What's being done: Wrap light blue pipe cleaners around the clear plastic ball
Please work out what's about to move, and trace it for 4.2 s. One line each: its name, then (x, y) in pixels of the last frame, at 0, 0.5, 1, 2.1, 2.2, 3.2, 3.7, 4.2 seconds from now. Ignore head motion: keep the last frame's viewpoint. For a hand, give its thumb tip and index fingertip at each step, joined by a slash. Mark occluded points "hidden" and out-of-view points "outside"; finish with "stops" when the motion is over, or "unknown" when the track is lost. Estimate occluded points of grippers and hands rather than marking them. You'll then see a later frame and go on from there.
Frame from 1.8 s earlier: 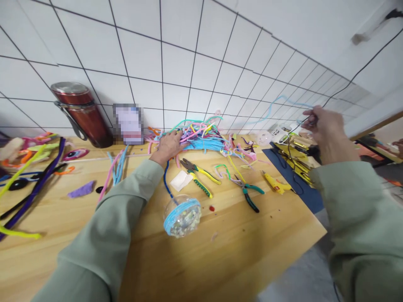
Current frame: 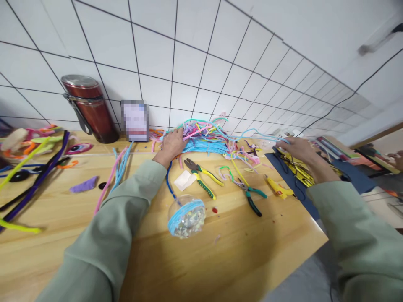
tangled bunch of multicolored pipe cleaners: (201, 130) (202, 130) (197, 118) (196, 116) (195, 116) (197, 122) (196, 124) (194, 120)
light blue pipe cleaner: (252, 134) (266, 107) (235, 103) (198, 108) (198, 108) (266, 132) (249, 169) (235, 201)
left hand: (187, 139)/(183, 131) (185, 137)/(182, 132) (175, 124)/(175, 122) (174, 119)/(177, 123) (175, 119)/(177, 123) (175, 125)/(174, 127) (177, 127)/(175, 129) (172, 121)/(175, 124)
right hand: (274, 141)/(280, 148) (273, 137)/(272, 140) (234, 125)/(235, 128) (204, 132)/(202, 133) (204, 133)/(203, 133) (273, 132)/(275, 137) unknown

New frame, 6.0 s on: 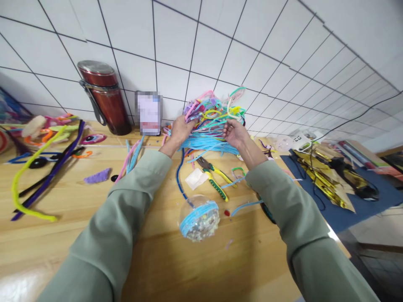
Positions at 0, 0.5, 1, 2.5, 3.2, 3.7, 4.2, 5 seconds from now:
tangled bunch of multicolored pipe cleaners: (211, 110) (213, 114) (212, 129) (200, 128) stops
light blue pipe cleaner: hidden hidden (230, 135) (318, 129) (325, 88) (323, 104) (321, 119) hidden
right hand: (224, 118)/(226, 123) (229, 129)/(227, 129) (233, 133)/(233, 137) (369, 124)/(380, 129) (369, 79)/(378, 79) unknown

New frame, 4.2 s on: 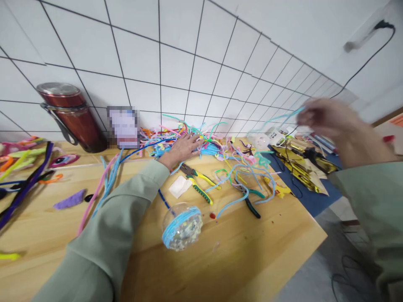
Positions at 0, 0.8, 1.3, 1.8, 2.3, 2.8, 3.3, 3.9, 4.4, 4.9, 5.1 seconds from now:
light blue pipe cleaner: (244, 189) (244, 189) (244, 189) (244, 189) (244, 189) (244, 189) (244, 189) (244, 189) (244, 189) (285, 108) (290, 86)
light blue pipe cleaner: hidden (197, 132) (214, 129) (234, 126) (256, 100) (232, 152) (232, 152) hidden hidden hidden hidden
left hand: (199, 152)/(203, 141) (198, 152)/(202, 144) (198, 151)/(201, 143) (198, 148)/(198, 140) (196, 145)/(197, 139) (197, 147)/(197, 140) (185, 129)/(176, 134) (151, 222)/(148, 224) (137, 234)/(137, 233) (138, 233)/(139, 232) (139, 232)/(139, 229)
right hand: (303, 103)/(310, 110) (199, 134)/(199, 137) (224, 123)/(222, 124) (265, 113)/(261, 117) (281, 107)/(279, 108) (250, 142)/(249, 137) (264, 161)/(259, 159) (227, 176)/(219, 173) (253, 141)/(247, 139) (317, 70)/(319, 65) (305, 74)/(301, 78)

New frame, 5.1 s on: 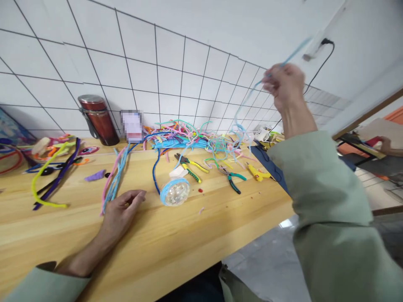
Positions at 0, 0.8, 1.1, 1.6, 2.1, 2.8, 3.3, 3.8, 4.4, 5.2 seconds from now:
light blue pipe cleaner: (252, 91) (221, 115) (206, 127) (200, 157) (197, 158) (190, 156) (203, 161) (206, 164) (206, 169) (207, 170)
left hand: (144, 195)/(145, 197) (145, 194)/(146, 199) (157, 199)/(155, 187) (182, 201)/(176, 176) (188, 203)/(179, 178) (181, 189)/(178, 189) (188, 209)/(180, 222) (191, 220)/(184, 233) (210, 203)/(212, 213) (209, 209)/(215, 215)

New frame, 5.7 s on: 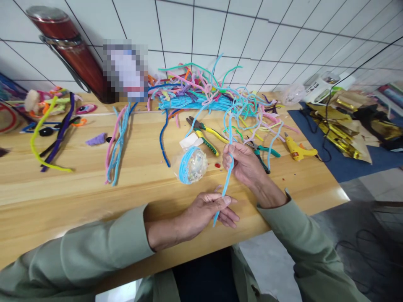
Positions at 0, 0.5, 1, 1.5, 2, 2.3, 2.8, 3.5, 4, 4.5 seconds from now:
light blue pipe cleaner: (231, 143) (232, 145) (229, 150) (229, 154) (229, 155) (226, 156) (233, 159) (232, 161) stops
left hand: (234, 199)/(236, 207) (231, 196)/(233, 201) (236, 201)/(232, 215) (238, 194)/(232, 196) (239, 180)/(237, 192) (237, 183)/(233, 200) (239, 182)/(238, 189) (237, 183)/(232, 193) (237, 188)/(240, 183) (240, 185)/(240, 193)
right hand: (228, 145)/(225, 153) (228, 143)/(226, 151) (225, 147)/(223, 155) (224, 151)/(221, 159) (222, 152)/(220, 164) (219, 155)/(218, 166) (227, 151)/(226, 159) (228, 148)/(224, 159) (227, 144)/(224, 158) (230, 143)/(225, 155)

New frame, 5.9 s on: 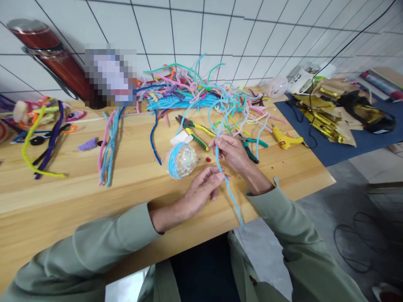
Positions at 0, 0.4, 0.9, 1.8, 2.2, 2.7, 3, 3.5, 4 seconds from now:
light blue pipe cleaner: (217, 156) (218, 159) (221, 162) (231, 173) (237, 190) (239, 192) (222, 184) (208, 172) (203, 172)
left hand: (226, 173)/(224, 176) (219, 176)/(218, 187) (224, 180)/(222, 184) (232, 199)/(218, 210) (239, 222)/(224, 233) (231, 152)/(222, 163) (214, 105)/(195, 134) (172, 88)/(166, 115) (169, 76)/(160, 102)
right hand: (215, 138)/(212, 148) (214, 136)/(214, 148) (222, 133)/(221, 147) (230, 121)/(230, 136) (237, 117)/(234, 132) (225, 128)/(226, 150) (196, 134)/(208, 155) (179, 121)/(188, 139) (179, 129)/(178, 143)

